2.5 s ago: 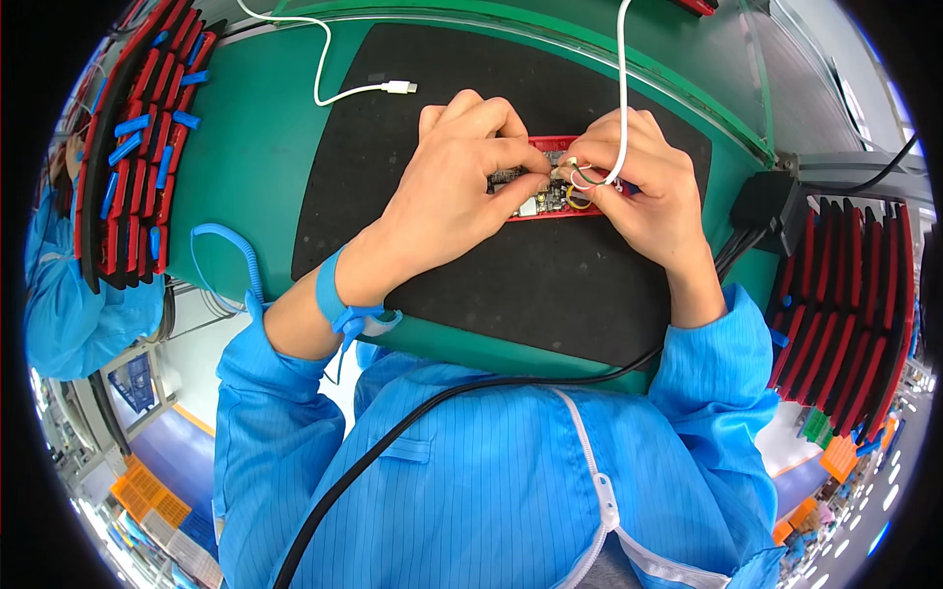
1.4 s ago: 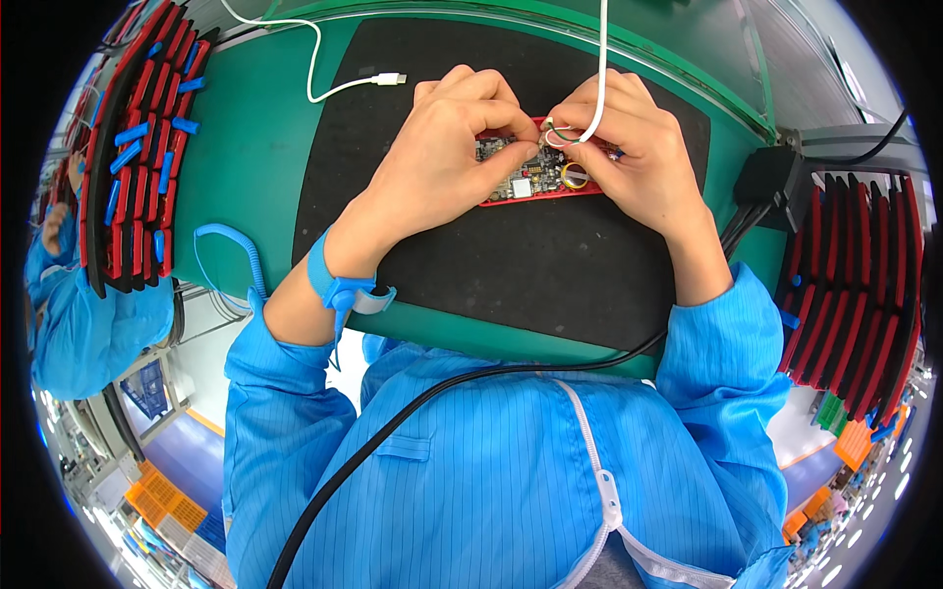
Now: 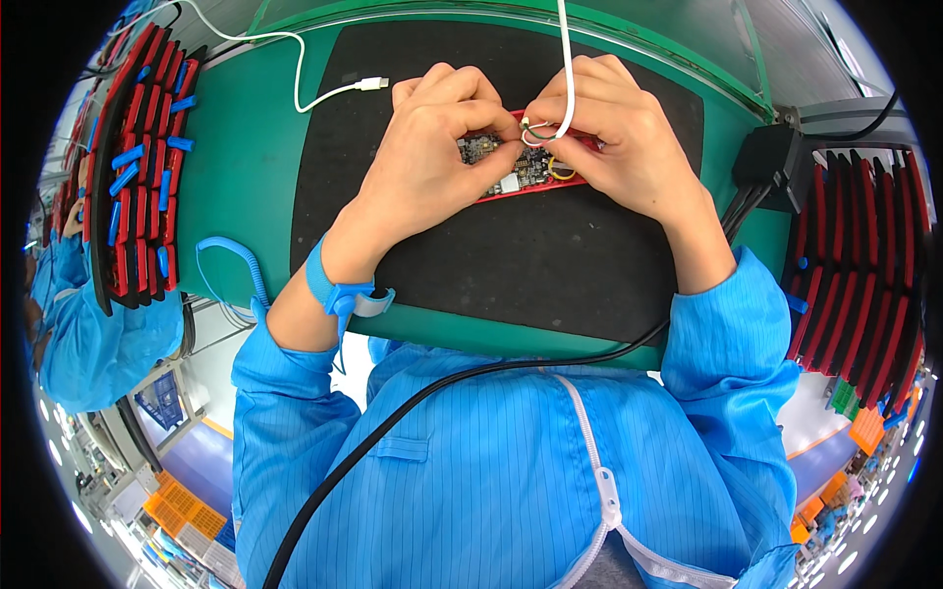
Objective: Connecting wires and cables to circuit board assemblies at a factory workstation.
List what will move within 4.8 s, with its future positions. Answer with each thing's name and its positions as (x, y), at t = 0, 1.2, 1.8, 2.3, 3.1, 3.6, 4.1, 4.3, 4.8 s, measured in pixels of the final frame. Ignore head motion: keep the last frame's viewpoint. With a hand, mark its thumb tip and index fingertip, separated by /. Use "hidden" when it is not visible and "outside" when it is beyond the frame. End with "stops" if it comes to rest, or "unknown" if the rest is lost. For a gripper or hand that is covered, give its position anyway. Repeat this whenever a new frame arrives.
white test cable with colored wire connector: (569, 82) (562, 87) (560, 84) (557, 87) (552, 85) stops

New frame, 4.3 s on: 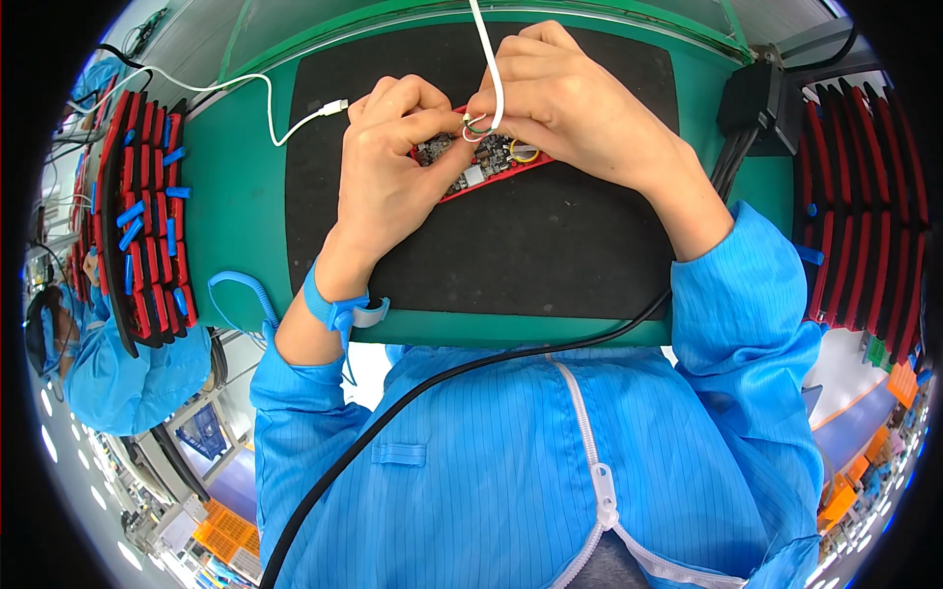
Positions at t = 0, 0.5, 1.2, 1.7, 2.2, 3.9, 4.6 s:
white test cable with colored wire connector: (494, 71) (495, 71) (494, 70) (505, 33) (521, 15) (549, 3) (561, 7)
white USB cable: (270, 102) (270, 102) (270, 102) (257, 100) (285, 134) (289, 154) hidden
circuit board in red housing: (480, 152) (480, 153) (481, 148) (480, 150) (489, 142) (498, 147) (499, 149)
left hand: (470, 141)/(468, 129) (471, 141)/(463, 131) (370, 177)/(370, 143) (313, 126)/(311, 108) (384, 170)/(387, 150) (401, 197)/(388, 177) unknown
right hand: (487, 129)/(476, 110) (489, 129)/(475, 113) (491, 131)/(478, 115) (504, 132)/(493, 120) (516, 120)/(507, 109) (541, 136)/(519, 114) (546, 141)/(524, 116)

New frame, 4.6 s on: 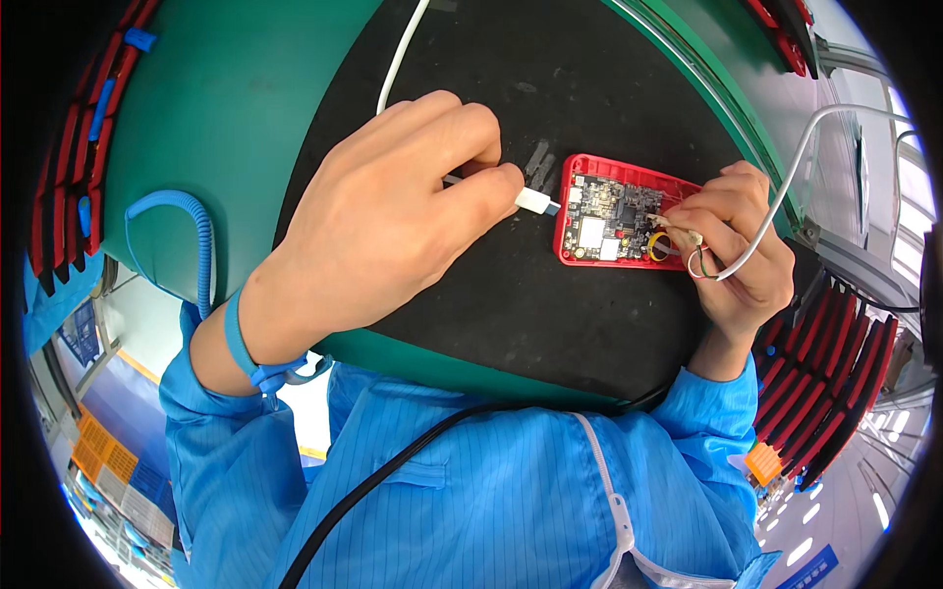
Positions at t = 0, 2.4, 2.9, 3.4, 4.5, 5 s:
white test cable with colored wire connector: (790, 177) (786, 177) (786, 173) (783, 172) (766, 118) (754, 81)
white USB cable: hidden (396, 63) (397, 60) (395, 59) (396, 19) (354, 0)
circuit board in red housing: (625, 215) (630, 216) (633, 220) (634, 219) (684, 270) (702, 301)
right hand: (675, 242)/(680, 213) (670, 237)/(679, 214) (667, 234)/(677, 213) (666, 235)/(676, 211) (657, 217)/(669, 207) (647, 212)/(653, 200)

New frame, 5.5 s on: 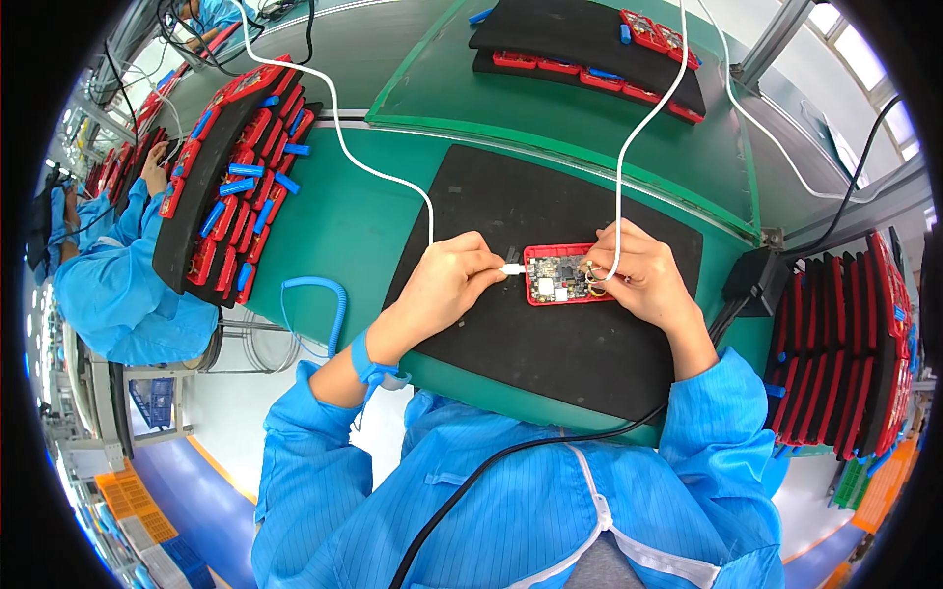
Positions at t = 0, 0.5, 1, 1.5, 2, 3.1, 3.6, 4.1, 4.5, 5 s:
white test cable with colored wire connector: (620, 159) (620, 159) (616, 160) (647, 101) (641, 61) (656, 80) (652, 81) (649, 73) stops
white USB cable: (415, 188) (418, 189) (420, 191) (388, 166) stops
circuit board in red housing: (567, 274) (567, 273) (564, 270) (574, 295) stops
left hand: (499, 278)/(501, 267) (509, 275)/(511, 263) (508, 270)/(511, 259) (503, 184)/outside unknown
right hand: (590, 272)/(588, 261) (590, 272)/(589, 261) (588, 271)/(587, 260) (583, 283)/(581, 275) (580, 258)/(574, 248) (587, 270)/(582, 261) (587, 265)/(583, 256) stops

